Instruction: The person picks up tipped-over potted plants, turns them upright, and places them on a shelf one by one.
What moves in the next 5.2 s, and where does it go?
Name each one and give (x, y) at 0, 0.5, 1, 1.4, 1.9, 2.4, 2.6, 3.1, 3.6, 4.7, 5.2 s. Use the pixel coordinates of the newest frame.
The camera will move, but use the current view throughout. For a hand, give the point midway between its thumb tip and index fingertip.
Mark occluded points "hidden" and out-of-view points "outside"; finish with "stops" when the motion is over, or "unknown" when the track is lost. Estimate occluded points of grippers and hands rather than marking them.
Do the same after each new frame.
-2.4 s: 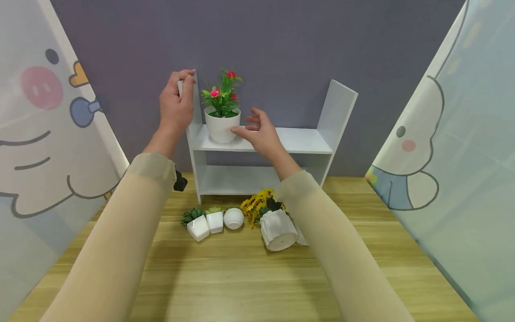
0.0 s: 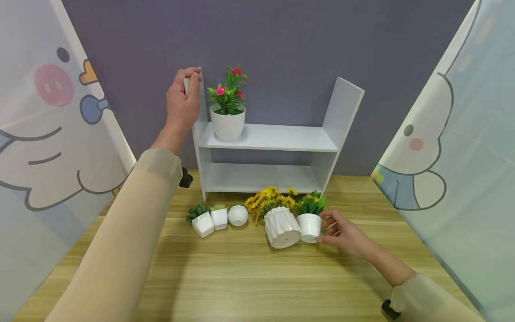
small white pot with yellow flowers and green leaves: (310, 218) (311, 218) (311, 218) (313, 217) (316, 218) (316, 219) (315, 219) (318, 213) (318, 211) (318, 212) (319, 205)
right hand: (320, 232) (321, 228) (318, 230) (321, 230) (323, 232) (320, 237) (319, 238) (321, 231) (319, 229) (316, 227) (319, 221)

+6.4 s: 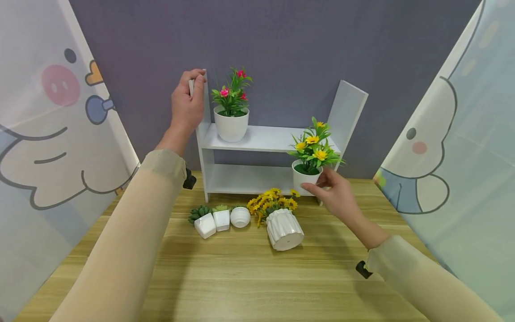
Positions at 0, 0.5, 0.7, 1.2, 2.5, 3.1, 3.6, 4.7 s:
small white pot with yellow flowers and green leaves: (309, 164) (299, 135) (293, 128) (284, 122) (275, 117) stops
right hand: (310, 185) (299, 155) (292, 145) (284, 137) (274, 137) (273, 137) (282, 136) (308, 212)

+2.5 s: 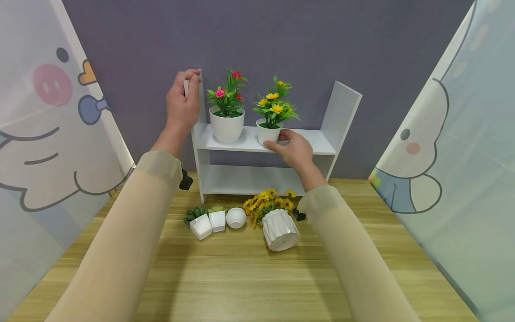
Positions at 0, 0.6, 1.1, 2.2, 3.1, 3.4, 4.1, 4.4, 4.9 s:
right hand: (270, 137) (269, 138) (278, 137) (304, 213) (294, 230) (288, 229) (285, 228) stops

